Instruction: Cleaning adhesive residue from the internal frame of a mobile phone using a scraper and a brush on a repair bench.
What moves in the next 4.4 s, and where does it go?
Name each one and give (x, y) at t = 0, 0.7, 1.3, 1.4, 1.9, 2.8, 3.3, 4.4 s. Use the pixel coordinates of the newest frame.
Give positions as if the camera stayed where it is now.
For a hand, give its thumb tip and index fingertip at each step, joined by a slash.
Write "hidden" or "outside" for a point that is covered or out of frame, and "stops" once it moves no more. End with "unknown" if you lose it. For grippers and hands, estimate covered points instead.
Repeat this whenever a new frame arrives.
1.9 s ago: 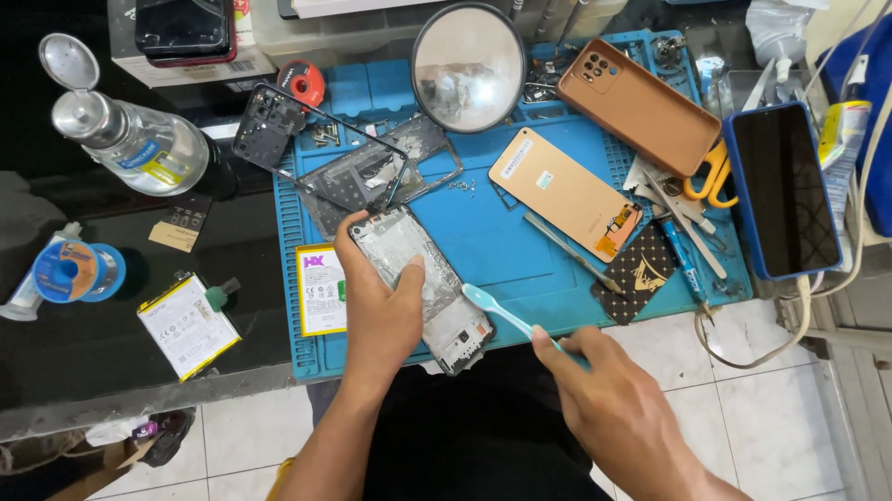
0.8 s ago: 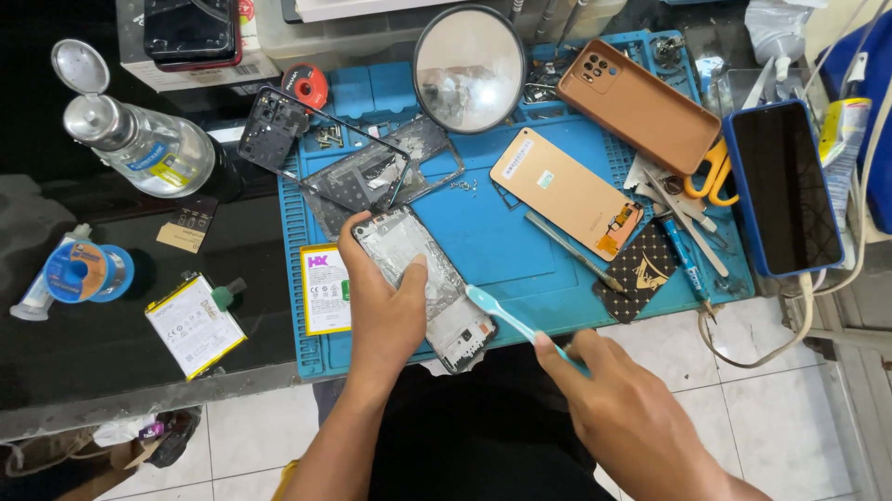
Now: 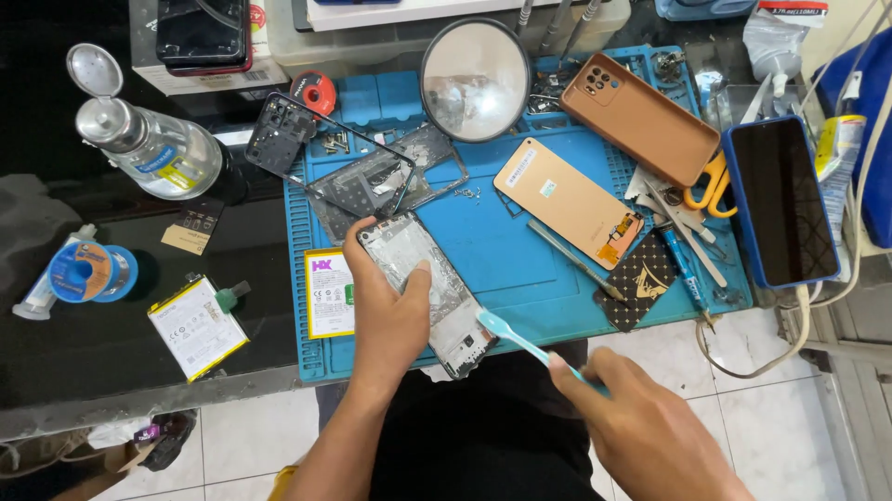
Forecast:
teal and white toothbrush: (552, 362) (560, 348) (567, 366) (552, 347) (534, 316) (554, 356) (586, 358) (701, 257)
right hand: (596, 401)/(557, 362) (587, 376)/(563, 353) (598, 391)/(576, 365) (587, 377)/(559, 342) (564, 348)/(544, 315) (594, 386)/(569, 365) (625, 395)/(607, 360) (713, 273)/(736, 247)

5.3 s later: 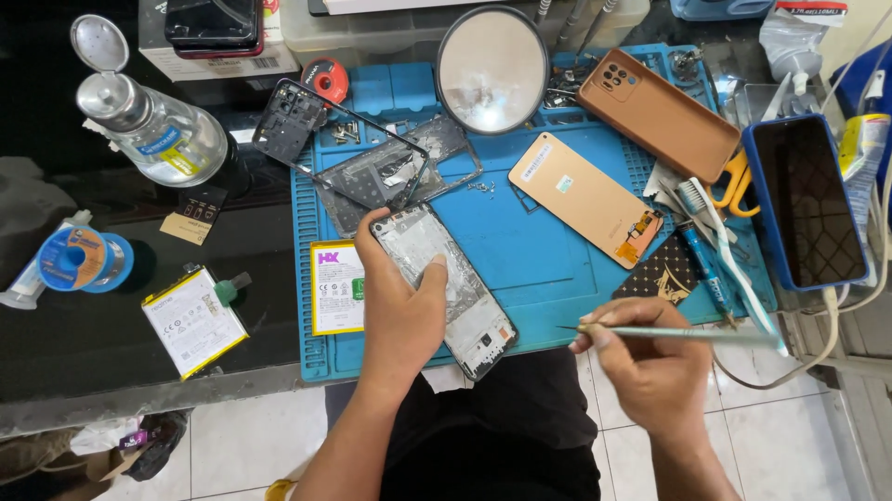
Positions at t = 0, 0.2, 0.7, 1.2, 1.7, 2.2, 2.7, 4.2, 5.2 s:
green metal scraper knife: (669, 333) (606, 405) (587, 405) (568, 411) (569, 404) (570, 405) (579, 407) (589, 389) (605, 367)
right hand: (594, 332)/(601, 326) (544, 366)/(561, 371) (533, 364)/(553, 374) (523, 368)/(540, 375) (524, 364)/(538, 370) (526, 362)/(542, 372) (534, 358)/(551, 374) (539, 355)/(552, 355) (546, 340)/(561, 349)

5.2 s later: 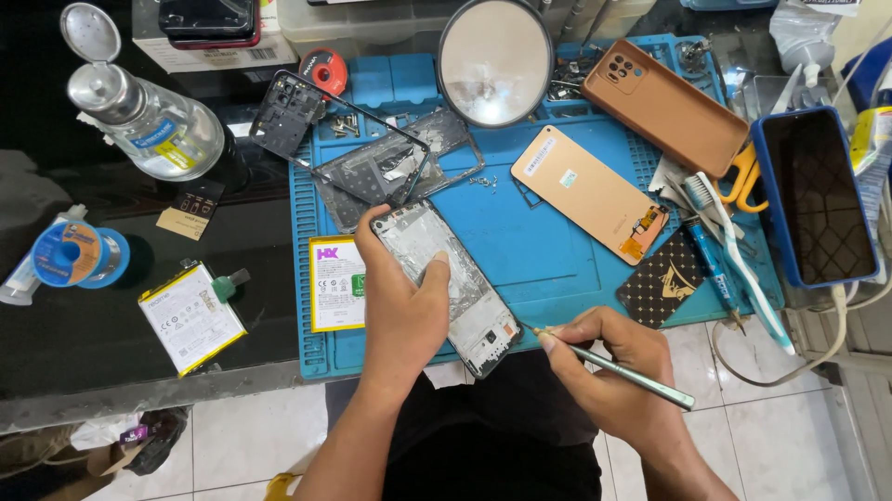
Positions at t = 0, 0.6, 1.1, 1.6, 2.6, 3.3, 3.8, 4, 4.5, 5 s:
green metal scraper knife: (608, 365) (615, 371) (612, 383) (607, 372) (596, 394) (563, 373) (582, 376) (579, 377) (569, 367) (565, 366)
right hand: (547, 337)/(563, 347) (552, 344)/(565, 350) (549, 350)/(569, 360) (546, 341)/(561, 350) (542, 359)/(557, 361) (516, 334)/(532, 343) (531, 339)/(544, 339) (529, 346)/(541, 342) (521, 337)/(536, 337) (517, 338)/(532, 335)

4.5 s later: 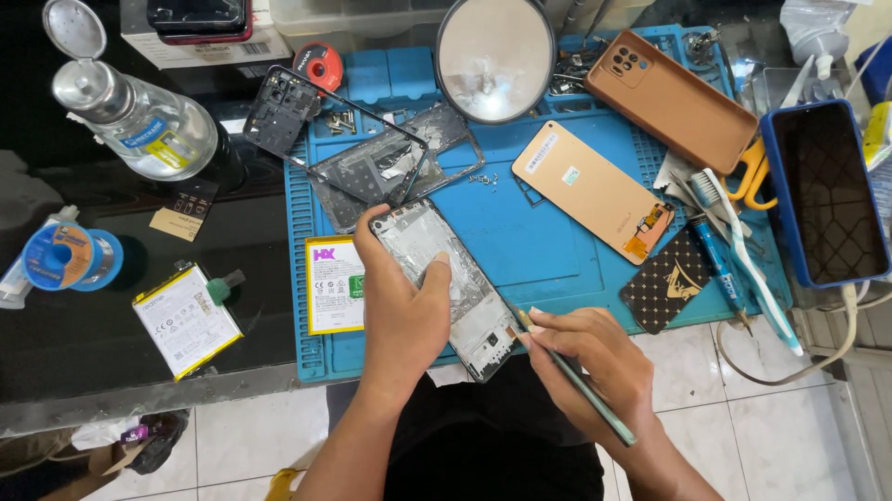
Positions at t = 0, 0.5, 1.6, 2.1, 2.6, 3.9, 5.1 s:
green metal scraper knife: (571, 372) (567, 371) (572, 375) (573, 372) (579, 378) (544, 355) (590, 367)
right hand: (522, 340)/(537, 341) (517, 341)/(533, 339) (525, 345)/(537, 347) (518, 341)/(535, 339) (552, 331)/(526, 316) (562, 323)/(504, 289) (537, 338)/(560, 349)

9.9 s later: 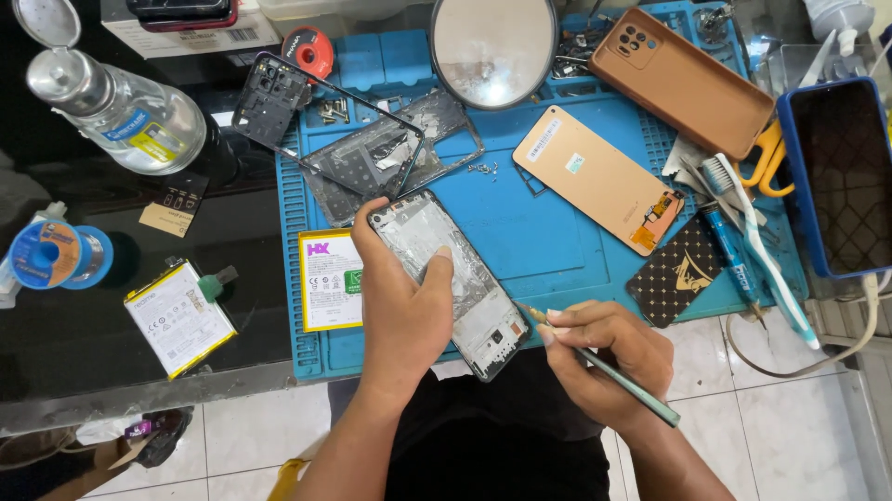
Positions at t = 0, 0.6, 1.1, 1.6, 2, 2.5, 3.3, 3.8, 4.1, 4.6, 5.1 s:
green metal scraper knife: (598, 362) (559, 341) (551, 329) (547, 303) (582, 344) (588, 339) (634, 360) (608, 359) (602, 356) (605, 356) (609, 358)
right hand: (543, 330)/(567, 344) (515, 346)/(504, 286) (561, 312)/(501, 277) (567, 287)/(501, 243) (556, 330)/(524, 300) (570, 316)/(526, 296) (572, 336)/(576, 304) (543, 328)/(559, 331) (536, 328)/(552, 331) (539, 327)/(556, 333) (541, 331)/(560, 333)

